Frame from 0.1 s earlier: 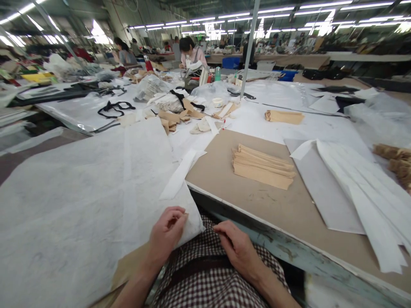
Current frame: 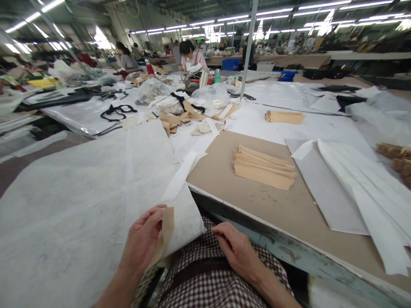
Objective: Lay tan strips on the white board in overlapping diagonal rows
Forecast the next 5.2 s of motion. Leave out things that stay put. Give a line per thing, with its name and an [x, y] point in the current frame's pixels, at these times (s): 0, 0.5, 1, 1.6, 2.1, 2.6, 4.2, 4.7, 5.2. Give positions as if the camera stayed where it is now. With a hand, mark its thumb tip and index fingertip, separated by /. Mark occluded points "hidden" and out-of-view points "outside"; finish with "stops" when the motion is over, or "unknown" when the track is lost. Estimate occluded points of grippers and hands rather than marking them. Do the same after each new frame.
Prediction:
tan fabric strip: [164, 235] [193, 198] [265, 196] [258, 214] [251, 197] stops
white interfacing strip: [180, 176] [180, 176] [180, 176] [180, 176] [180, 176] [180, 176] [160, 153] [175, 162] [232, 214]
curled white interfacing strip: hidden hidden hidden hidden hidden hidden [183, 171] [173, 157] [177, 151]
left hand: [163, 212]/[165, 211] [181, 196]/[184, 195] [267, 210]/[270, 198] [242, 194]/[241, 169] [232, 181]/[228, 173] [220, 185]/[222, 173] [139, 145]/[140, 146] [172, 153]/[172, 141] [218, 211]/[228, 199]
right hand: [221, 237]/[211, 234] [194, 248]/[206, 202] [260, 203]/[260, 186] [259, 205]/[249, 202] [283, 212]/[273, 194] [256, 209]/[244, 199] [179, 184]/[178, 183] [178, 183]/[178, 169] [255, 213]/[253, 219]

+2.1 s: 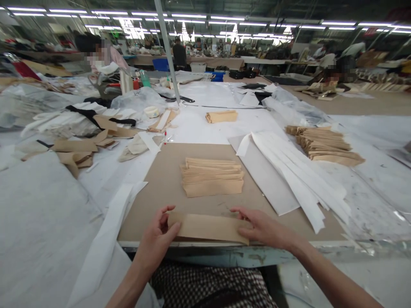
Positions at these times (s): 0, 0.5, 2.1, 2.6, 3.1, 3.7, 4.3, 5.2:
white interfacing strip: [104, 238] [104, 238] [44, 225] [56, 255] [188, 276] [207, 232] [205, 223] [208, 226]
curled white interfacing strip: hidden hidden [123, 215] [91, 210] [98, 197] stops
left hand: [181, 221]/[176, 208] [170, 228]/[169, 210] outside [24, 258]/[34, 218] [165, 291]/[179, 253] [187, 232]/[184, 218] [188, 222]/[185, 211] [178, 223]/[179, 213]
right hand: [243, 230]/[229, 212] [218, 240]/[203, 233] [98, 265]/[97, 264] [60, 307]/[68, 263] [215, 262]/[214, 268] [248, 228]/[250, 235] [242, 222]/[248, 228] [239, 224]/[245, 230]

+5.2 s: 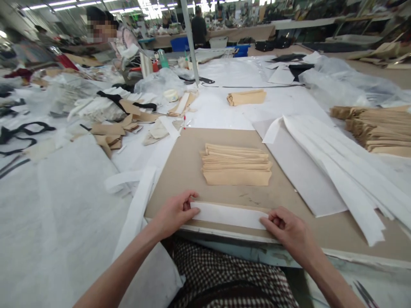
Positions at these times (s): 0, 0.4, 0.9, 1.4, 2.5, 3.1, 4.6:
left hand: [198, 209]/[199, 199] [197, 212]/[200, 200] [200, 213]/[210, 208] [214, 223]/[218, 215] [210, 222]/[216, 214] [218, 235]/[219, 215] [258, 226]/[265, 221]
right hand: [264, 218]/[271, 226] [264, 219]/[271, 226] [267, 217]/[272, 223] [269, 215]/[274, 222] [274, 215]/[268, 222] [238, 237]/[236, 215] [279, 224]/[272, 209]

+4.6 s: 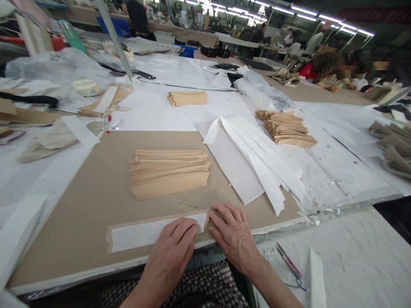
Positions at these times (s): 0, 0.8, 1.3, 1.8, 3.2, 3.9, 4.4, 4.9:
left hand: [193, 239]/[200, 229] [197, 241]/[203, 228] [196, 241]/[203, 223] [196, 241]/[202, 231] [198, 249]/[203, 233] [198, 249]/[202, 234] [191, 225]/[200, 216] [193, 227]/[202, 216]
right hand: [213, 228]/[208, 214] [219, 233]/[205, 227] [218, 232]/[205, 226] [219, 233]/[204, 227] [220, 229]/[206, 220] [215, 236]/[200, 233] [219, 221]/[207, 212] [216, 219]/[202, 210]

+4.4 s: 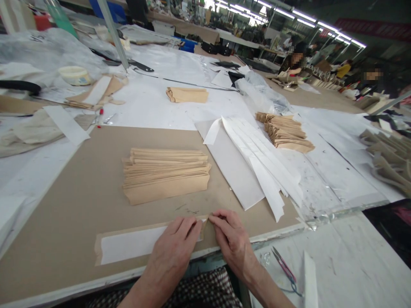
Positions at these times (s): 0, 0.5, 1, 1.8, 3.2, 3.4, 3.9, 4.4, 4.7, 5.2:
left hand: [191, 233]/[201, 222] [193, 235]/[202, 223] [194, 235]/[201, 225] [193, 235]/[201, 227] [194, 234]/[200, 229] [194, 234]/[201, 228] [150, 239]/[155, 234] [102, 252]/[97, 252] [74, 267]/[98, 235] [82, 274]/[84, 274]
right hand: [220, 229]/[208, 219] [217, 226]/[202, 217] [216, 223]/[206, 219] [217, 234]/[205, 225] [211, 233]/[201, 225] [217, 232]/[203, 227] [177, 265]/[163, 258] [120, 279]/[106, 280] [123, 272]/[104, 273] [112, 281]/[86, 277]

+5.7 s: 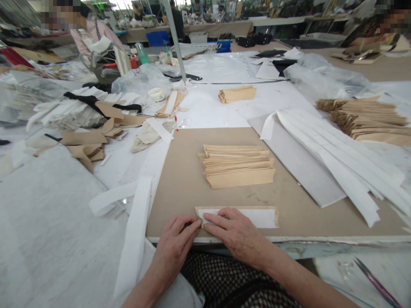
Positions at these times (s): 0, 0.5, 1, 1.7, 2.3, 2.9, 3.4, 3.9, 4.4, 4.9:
left hand: [194, 232]/[204, 223] [194, 233]/[205, 224] [193, 235]/[204, 228] [193, 229]/[203, 219] [196, 216]/[200, 210] [195, 216]/[200, 210] [197, 217]/[201, 211] [197, 221]/[202, 217] [198, 223]/[202, 218] [199, 225]/[205, 218]
right hand: [218, 236]/[203, 230] [218, 237]/[203, 228] [217, 234]/[203, 223] [212, 231]/[202, 217] [211, 232]/[204, 220] stops

